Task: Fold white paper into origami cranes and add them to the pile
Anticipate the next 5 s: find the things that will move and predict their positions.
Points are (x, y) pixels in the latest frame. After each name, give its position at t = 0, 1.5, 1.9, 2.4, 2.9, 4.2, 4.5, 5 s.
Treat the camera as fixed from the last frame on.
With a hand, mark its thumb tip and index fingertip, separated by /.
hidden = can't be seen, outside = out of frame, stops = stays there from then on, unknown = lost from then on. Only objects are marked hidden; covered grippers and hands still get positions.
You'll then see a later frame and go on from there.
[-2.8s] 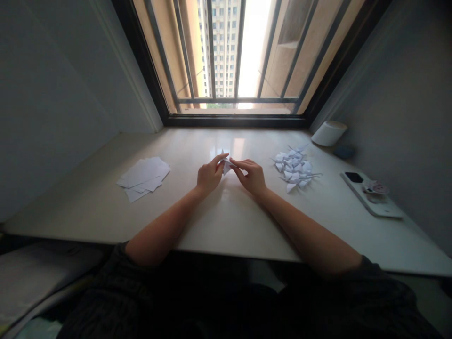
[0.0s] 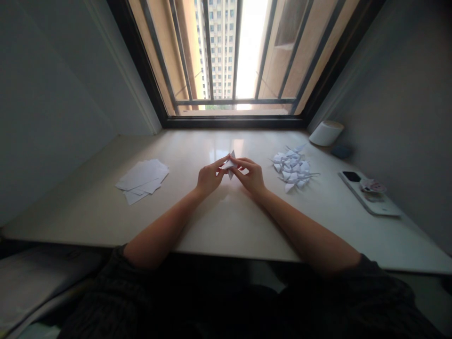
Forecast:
left hand: (226, 170)/(230, 156) (231, 168)/(230, 164) (230, 165)/(232, 164) (231, 167)/(232, 166) (231, 168)/(233, 167) (230, 167)/(231, 166) (231, 168)/(231, 165) (226, 162)/(226, 162)

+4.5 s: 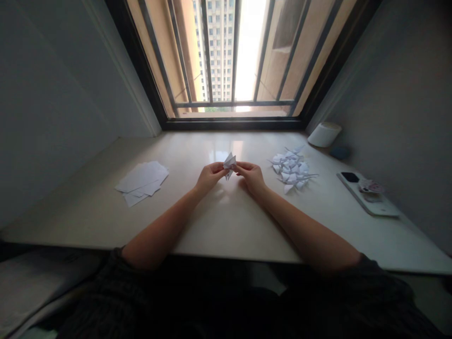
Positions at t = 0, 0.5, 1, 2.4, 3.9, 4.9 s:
left hand: (231, 169)/(231, 167) (226, 163)/(226, 163) (228, 166)/(228, 164) (227, 165)/(227, 167) (202, 146)/(206, 149) (228, 164)/(229, 166)
right hand: (233, 165)/(232, 164) (234, 163)/(232, 161) (234, 164)/(234, 158) (229, 168)/(228, 173) (225, 174)/(231, 182) (228, 169)/(233, 178)

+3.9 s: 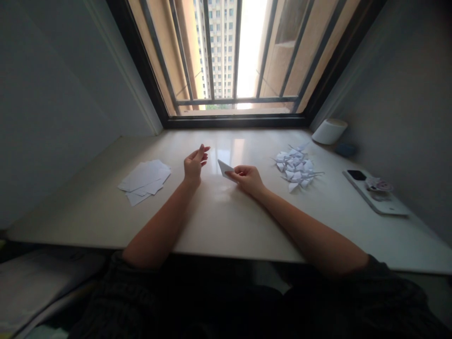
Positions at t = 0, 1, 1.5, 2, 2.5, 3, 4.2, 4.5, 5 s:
partly folded white paper crane: (227, 170) (230, 167) (230, 168) (226, 167) (223, 165) (222, 165) (227, 169) (229, 162) (232, 162)
left hand: (204, 144)/(209, 148) (231, 162)/(232, 164) (228, 159)/(231, 163) (227, 158)/(229, 162) (221, 155)/(223, 158) (218, 153)/(221, 156) (231, 162)/(227, 154) (236, 167)/(229, 151) (234, 166)/(233, 160)
right hand: (228, 173)/(234, 180) (230, 167)/(236, 177) (228, 170)/(238, 178) (225, 172)/(228, 181) (224, 173)/(224, 178) (223, 174)/(225, 180) (232, 168)/(234, 166) (235, 163)/(235, 157) (234, 165)/(235, 158)

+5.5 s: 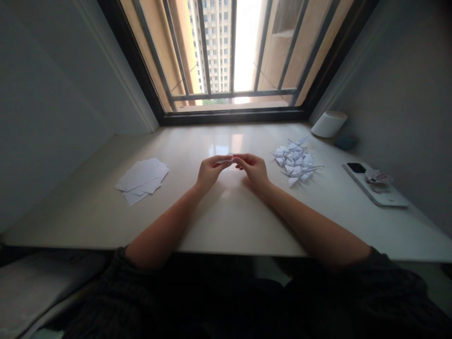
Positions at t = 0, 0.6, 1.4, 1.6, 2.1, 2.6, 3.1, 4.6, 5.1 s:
left hand: (233, 163)/(233, 158) (232, 161)/(230, 161) (231, 162)/(230, 150) (231, 162)/(230, 156) (230, 160)/(227, 153) stops

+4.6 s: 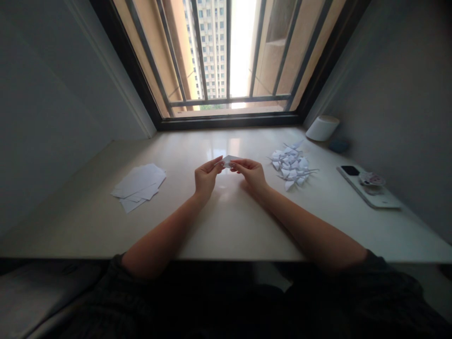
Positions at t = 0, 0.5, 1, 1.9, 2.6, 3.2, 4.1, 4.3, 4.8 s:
left hand: (224, 163)/(221, 156) (224, 162)/(221, 157) (228, 166)/(221, 159) (228, 166)/(224, 156) (222, 162)/(222, 152) (229, 167)/(226, 161) (228, 166)/(227, 168) (226, 165)/(224, 166) (230, 171)/(226, 157)
right hand: (231, 163)/(232, 163) (232, 164)/(233, 161) (231, 165)/(233, 161) (235, 163)/(235, 159) (238, 161)/(238, 158) (235, 162)/(244, 158) (233, 164)/(236, 159) (231, 166)/(234, 161) (235, 164)/(230, 162)

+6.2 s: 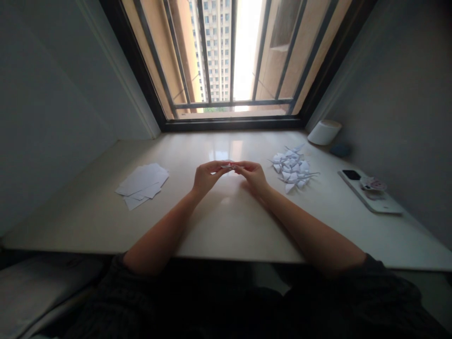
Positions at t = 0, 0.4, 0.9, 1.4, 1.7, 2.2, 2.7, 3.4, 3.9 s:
left hand: (231, 170)/(230, 164) (231, 171)/(231, 165) (228, 167)/(229, 165) (227, 166)/(226, 165) (226, 166)/(223, 164) (225, 164)/(223, 163) (225, 165)/(224, 163) (226, 164)/(224, 163) (229, 167)/(218, 157)

